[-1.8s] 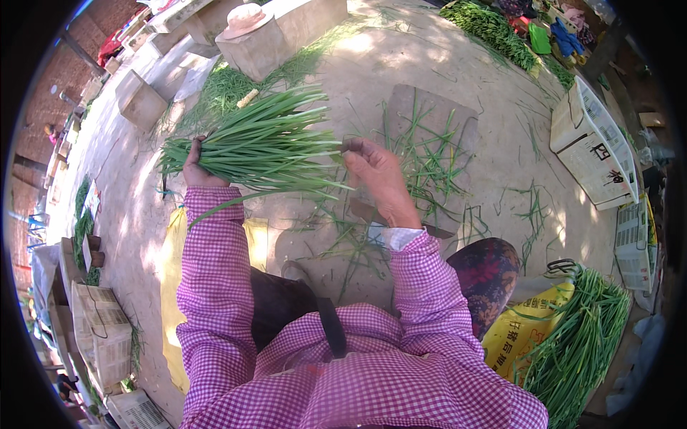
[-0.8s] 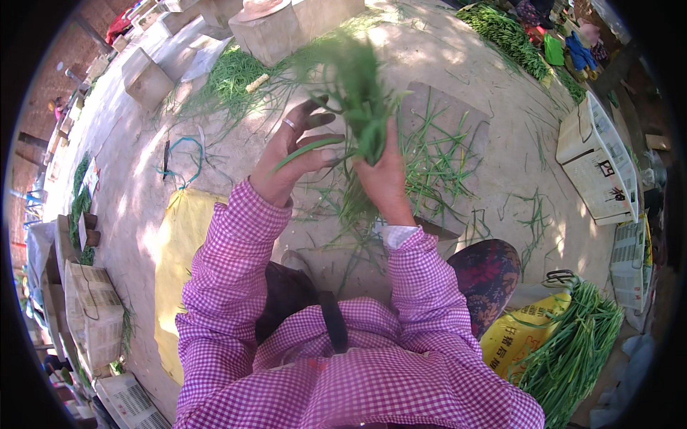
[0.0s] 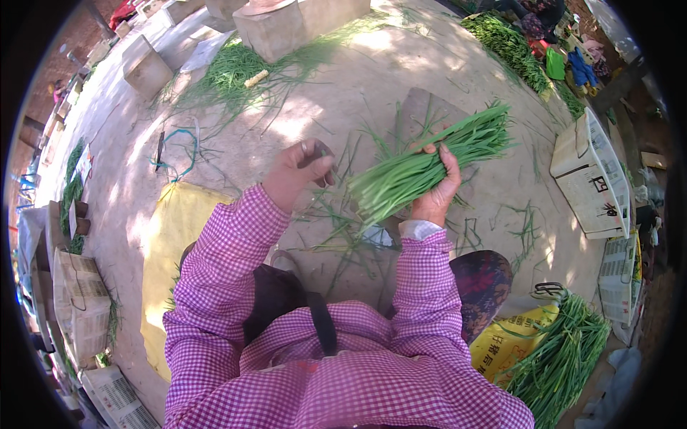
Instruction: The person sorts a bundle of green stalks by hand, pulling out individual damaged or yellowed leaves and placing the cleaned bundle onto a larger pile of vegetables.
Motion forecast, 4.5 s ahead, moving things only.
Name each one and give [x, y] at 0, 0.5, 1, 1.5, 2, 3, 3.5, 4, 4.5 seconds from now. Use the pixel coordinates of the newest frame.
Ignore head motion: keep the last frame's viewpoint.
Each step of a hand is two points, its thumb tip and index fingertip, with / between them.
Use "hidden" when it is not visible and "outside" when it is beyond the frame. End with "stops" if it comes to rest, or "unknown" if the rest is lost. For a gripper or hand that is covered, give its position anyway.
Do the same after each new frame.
bundle of green chive stalks: [427, 163] [413, 148] [346, 130] [333, 124] [315, 122] [378, 120] [310, 138] [274, 135] [287, 146]
left hand: [327, 164]/[328, 160] [368, 217]/[354, 155] [350, 192]/[351, 187] [328, 167]/[335, 175] [332, 174]/[342, 164] [335, 165]/[333, 149] [320, 168]/[339, 146] [286, 132]/[299, 131] [292, 138]/[316, 131]
right hand: [440, 152]/[444, 128] [395, 141]/[402, 133] [435, 135]/[425, 129] [395, 143]/[388, 146] [319, 172]/[339, 136] [356, 160]/[352, 153] [324, 197]/[317, 184] [312, 188]/[323, 164] [333, 179]/[319, 175]

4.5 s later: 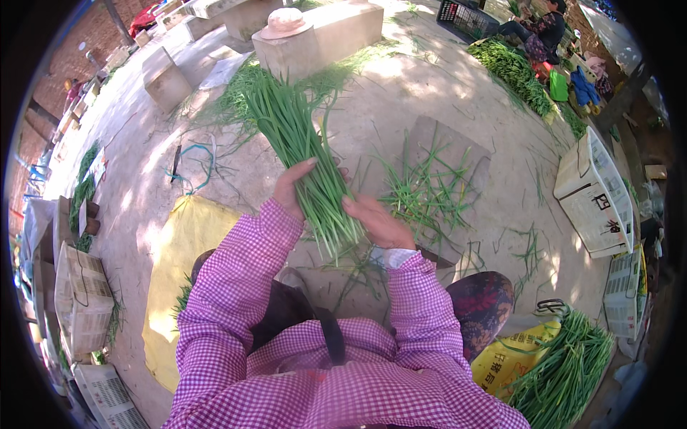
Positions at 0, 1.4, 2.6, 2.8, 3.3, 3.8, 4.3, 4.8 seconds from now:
bundle of green chive stalks: [305, 166] [297, 170] [260, 153] [285, 149] [338, 165] [309, 167] [314, 170] [320, 172]
left hand: [310, 159]/[331, 154] [290, 148]/[298, 147] [271, 143]/[277, 137] [304, 161]/[303, 152] [328, 201]/[325, 182] [272, 168]/[288, 149] [283, 165]/[297, 152] [293, 168]/[307, 157]
right hand: [346, 198]/[333, 194] [366, 178]/[375, 152] [361, 183]/[369, 178] [392, 170]/[391, 169] [407, 170]/[408, 165] [456, 162]/[448, 164] [416, 171]/[417, 167] [384, 186]/[394, 176]

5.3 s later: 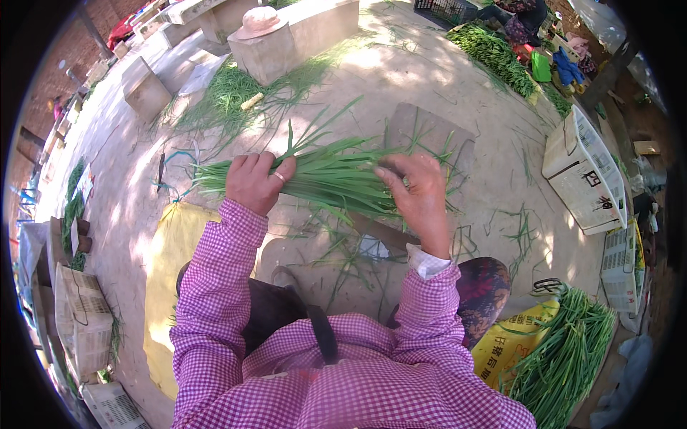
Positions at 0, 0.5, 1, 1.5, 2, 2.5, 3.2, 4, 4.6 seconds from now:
bundle of green chive stalks: [304, 175] [305, 178] [282, 157] [280, 160] [299, 176] [306, 194] [293, 159] [323, 184] [318, 179]
left hand: [278, 171]/[291, 160] [284, 174]/[297, 162] [254, 154]/[266, 141] [250, 155]/[261, 142] [268, 160]/[273, 157] [284, 171]/[288, 171] [307, 189]/[305, 182] [325, 216]/[331, 208] [328, 211]/[329, 205]
right hand: [384, 171]/[390, 158] [369, 167]/[375, 163] [351, 192]/[352, 188] [397, 170]/[404, 165] [418, 165]/[418, 166] [406, 160]/[410, 153] [458, 148]/[450, 142] [391, 153]/[394, 149] [339, 175]/[346, 156]

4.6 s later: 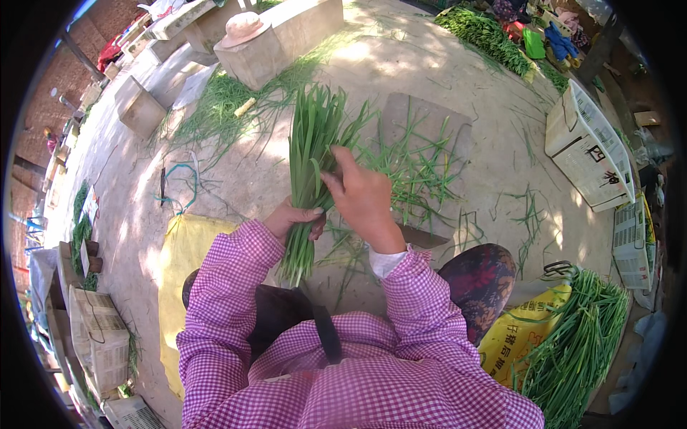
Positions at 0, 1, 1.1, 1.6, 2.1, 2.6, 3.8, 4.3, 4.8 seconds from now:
bundle of green chive stalks: [309, 180] [299, 179] [299, 180] [289, 172] [257, 146] [151, 295] [223, 304] stops
left hand: [321, 211]/[323, 205] [312, 210]/[317, 200] [311, 210]/[317, 201] [300, 195]/[306, 190] [271, 176]/[268, 170] [146, 283]/[147, 284] [247, 318]/[239, 301] [252, 325]/[242, 316] [247, 332]/[244, 325]
right hand: [329, 174]/[333, 154] [357, 162]/[362, 153] [358, 159]/[363, 152] [378, 154]/[371, 162] [380, 148]/[368, 159] [358, 159]/[356, 167] [331, 200]/[329, 200] [327, 204]/[322, 199] [351, 196]/[344, 182]

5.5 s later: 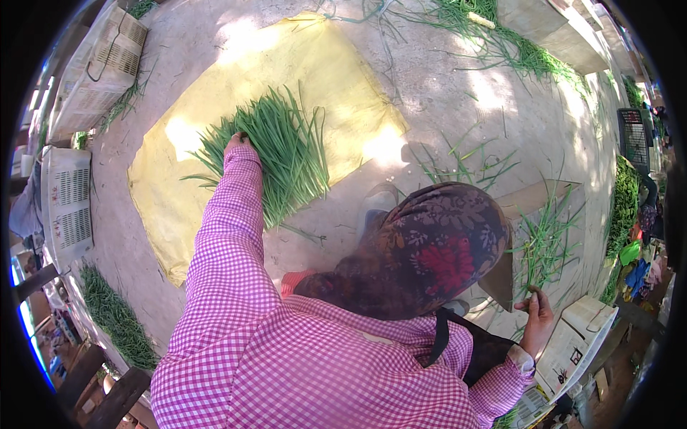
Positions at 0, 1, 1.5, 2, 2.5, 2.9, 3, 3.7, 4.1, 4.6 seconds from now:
left hand: [244, 139]/[241, 135] [242, 144]/[241, 131] [244, 139]/[243, 131] [246, 143]/[241, 139] [241, 151]/[243, 149] [273, 111]/[272, 107] [311, 96]/[310, 92] [358, 74]/[356, 70] [372, 56]/[369, 51] [609, 247]/[597, 243]
right hand: [535, 295]/[532, 287] [493, 284]/[493, 275] [487, 287]/[488, 277] [486, 287]/[486, 279] [507, 315]/[509, 302] [517, 369]/[537, 352] [513, 397]/[534, 387] [472, 424]/outside outside outside

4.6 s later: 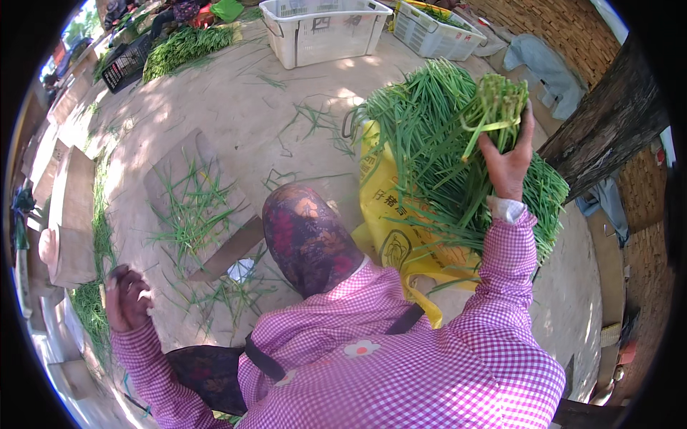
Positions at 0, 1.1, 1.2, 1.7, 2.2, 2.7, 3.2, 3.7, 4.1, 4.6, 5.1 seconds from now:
bundle of green chives with yellowed leaves: [488, 139] [203, 217] [195, 217] [144, 185] [156, 207] [156, 205] [140, 216] [127, 299] [136, 313] [135, 324] [128, 342]
few loose long chive leaves: hidden hidden hidden hidden hidden hidden hidden hidden hidden [144, 278] [182, 208]
left hand: [110, 284]/[123, 265] [214, 267]/[222, 225] [214, 266]/[216, 223] [186, 221]/[160, 204] [182, 221]/[165, 207] [178, 218]/[157, 202] [156, 212]/[142, 202] [96, 305]/[95, 297] [113, 313]/[116, 303] [116, 325]/[115, 315] [108, 340]/[111, 329]
right hand: [480, 129]/[522, 99] [268, 247]/[259, 220] [236, 237]/[234, 203] [143, 199]/[143, 184] [164, 215]/[166, 210] [162, 205]/[164, 193] [141, 222]/[136, 191] [162, 234]/[153, 216] [159, 308]/[139, 280] [144, 276]/[146, 278] [167, 180]/[161, 195]

